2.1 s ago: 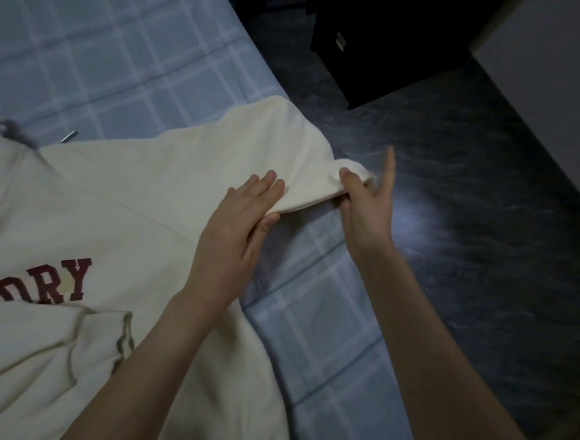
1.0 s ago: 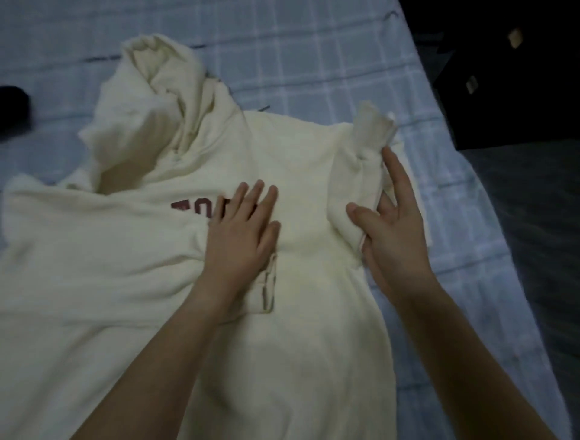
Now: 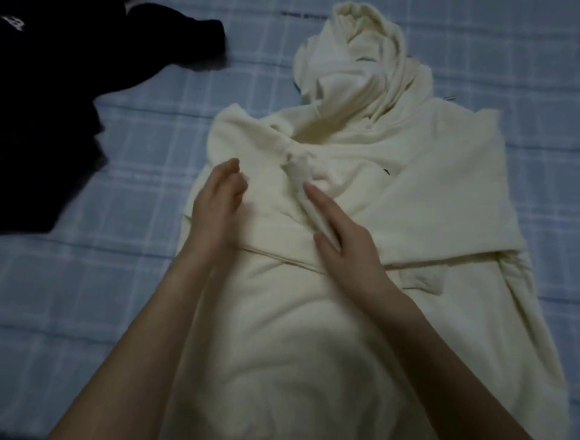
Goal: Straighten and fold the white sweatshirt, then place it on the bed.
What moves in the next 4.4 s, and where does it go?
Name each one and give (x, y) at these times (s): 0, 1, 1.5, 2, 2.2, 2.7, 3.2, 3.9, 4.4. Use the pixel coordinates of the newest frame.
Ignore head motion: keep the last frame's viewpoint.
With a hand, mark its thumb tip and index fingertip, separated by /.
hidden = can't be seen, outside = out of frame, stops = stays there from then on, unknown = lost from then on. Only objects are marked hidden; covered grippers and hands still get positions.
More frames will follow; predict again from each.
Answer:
white hooded sweatshirt: (362, 263) (342, 263) (347, 250) (367, 211) (364, 195) (351, 175) (349, 177) (350, 251) (355, 244)
left hand: (237, 176)/(243, 161) (232, 184)/(208, 176) (314, 191)/(318, 162) (298, 74)/(293, 55) (334, 72)/(320, 55) (317, 37)/(318, 3) (315, 53)/(321, 7) (310, 174)/(323, 134) (342, 95)/(333, 85)
right hand: (320, 237)/(308, 184) (378, 214)/(387, 183) (401, 180)/(397, 151) (436, 97)/(423, 77) (400, 55)/(389, 37) (403, 57)/(394, 30) (409, 27)/(405, 3) (420, 178)/(418, 143) (403, 94)/(405, 100)

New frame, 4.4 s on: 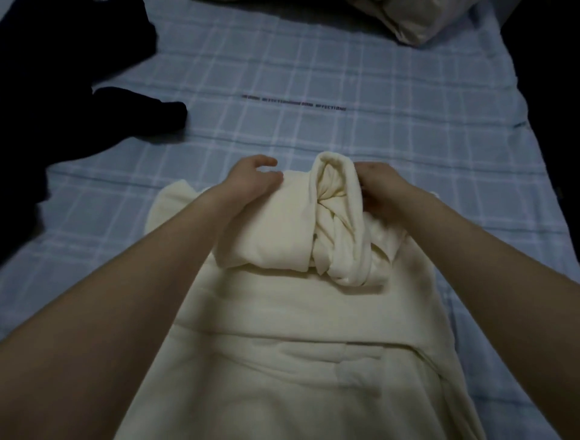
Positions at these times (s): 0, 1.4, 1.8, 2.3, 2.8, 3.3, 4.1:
white hooded sweatshirt: (295, 327) (276, 409) (286, 379) (291, 362) (297, 323) (286, 337) (270, 357)
left hand: (283, 174)/(278, 163) (254, 312)/(267, 283) (280, 343)/(282, 302) (241, 246)/(235, 218) (240, 194)/(233, 159) (303, 276)/(296, 242) (316, 343)/(306, 300)
right hand: (341, 176)/(341, 183) (324, 320)/(324, 282) (321, 331)/(321, 290) (357, 269)/(362, 235) (373, 201)/(392, 167) (320, 262)/(329, 228) (334, 348)/(333, 305)

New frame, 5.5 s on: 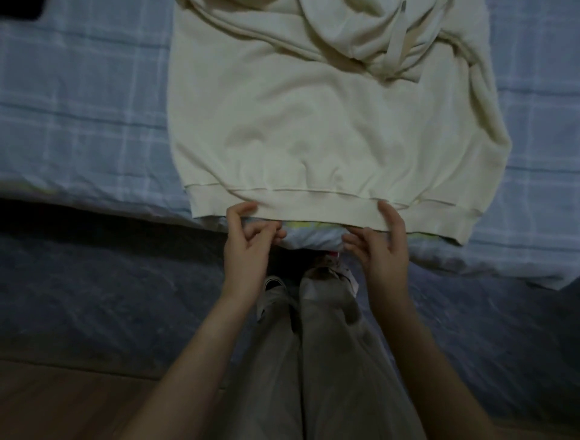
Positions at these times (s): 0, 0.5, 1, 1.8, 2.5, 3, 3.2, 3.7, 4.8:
white hooded sweatshirt: (335, 100) (334, 97) (335, 91) outside outside outside outside outside outside
left hand: (272, 226)/(260, 208) (264, 205)/(224, 170) (267, 181)/(219, 155) outside outside outside outside outside outside
right hand: (368, 230)/(376, 204) (386, 211)/(431, 179) (392, 200)/(428, 174) outside outside outside outside outside outside

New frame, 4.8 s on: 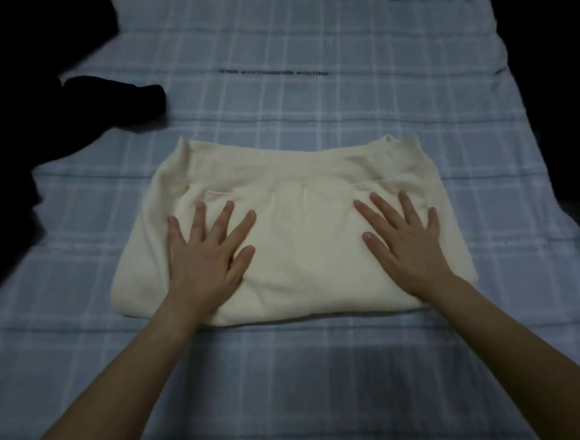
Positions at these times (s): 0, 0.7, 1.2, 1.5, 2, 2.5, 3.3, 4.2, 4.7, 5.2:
white hooded sweatshirt: (299, 231) (294, 236) (300, 240) (296, 241) (268, 241) (301, 234) (389, 224) (403, 225) (386, 226) (396, 219)
left hand: (249, 247)/(249, 216) (250, 263)/(243, 225) (175, 257)/(144, 232) (153, 250)/(135, 228) (151, 255)/(154, 223) (255, 251)/(251, 178) (461, 276)/(450, 217) (433, 227)/(454, 198) (356, 224)/(346, 185) (410, 236)/(380, 196)
right hand: (369, 231)/(362, 200) (356, 216)/(343, 182) (271, 249)/(263, 213) (267, 250)/(266, 224) (266, 253)/(264, 226) (359, 252)/(366, 219) (461, 257)/(453, 235) (445, 260)/(443, 224) (420, 233)/(431, 203) (471, 201)/(475, 167)

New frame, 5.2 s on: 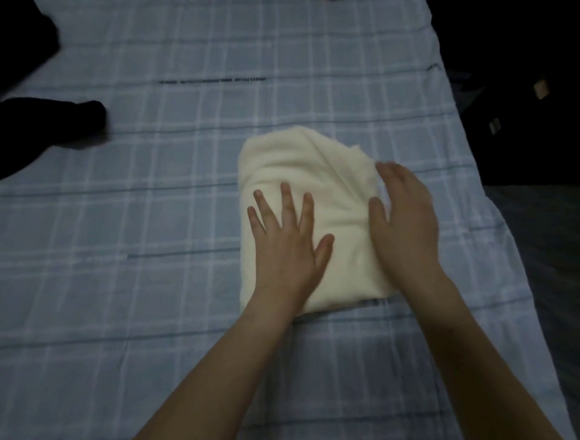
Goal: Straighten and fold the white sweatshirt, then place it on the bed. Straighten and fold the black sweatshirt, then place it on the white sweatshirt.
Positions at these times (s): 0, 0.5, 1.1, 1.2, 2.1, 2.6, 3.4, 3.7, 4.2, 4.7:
white hooded sweatshirt: (313, 220) (310, 225) (304, 230) (312, 230) (423, 209) (415, 199) (415, 199) (415, 199) (415, 199) hidden
left hand: (327, 235)/(301, 198) (318, 243)/(306, 211) (285, 231)/(262, 189) (295, 230)/(270, 181) (444, 205)/(415, 170) (479, 195)/(443, 168) unknown
right hand: (373, 199)/(378, 167) (332, 195)/(328, 168) (331, 228)/(342, 189) (348, 231)/(360, 188) (470, 214)/(465, 180) (507, 194)/(496, 161) unknown

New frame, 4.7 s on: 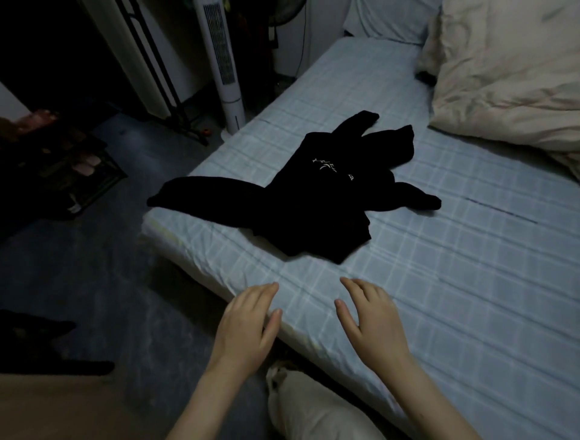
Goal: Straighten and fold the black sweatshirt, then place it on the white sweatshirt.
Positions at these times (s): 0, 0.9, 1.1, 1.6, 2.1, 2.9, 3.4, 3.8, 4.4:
black hooded sweatshirt with white lettering: (326, 186) (326, 186) (326, 186) (326, 186) (316, 200) (324, 208) (327, 211) (327, 216) (332, 216)
left hand: (278, 308)/(276, 288) (253, 173)/(262, 170) (268, 177)/(277, 169) (285, 212)/(292, 204) (270, 202)/(270, 192) (279, 218)/(283, 202) (279, 220)/(276, 201) (279, 227)/(277, 212) (267, 229)/(270, 215)
right hand: (339, 300)/(342, 283) (295, 188)/(308, 188) (300, 197)/(312, 191) (297, 219)/(308, 210) (298, 231)/(313, 219) (335, 256)/(344, 241) (319, 265)/(336, 252) (347, 280)/(356, 263) (275, 231)/(285, 216)

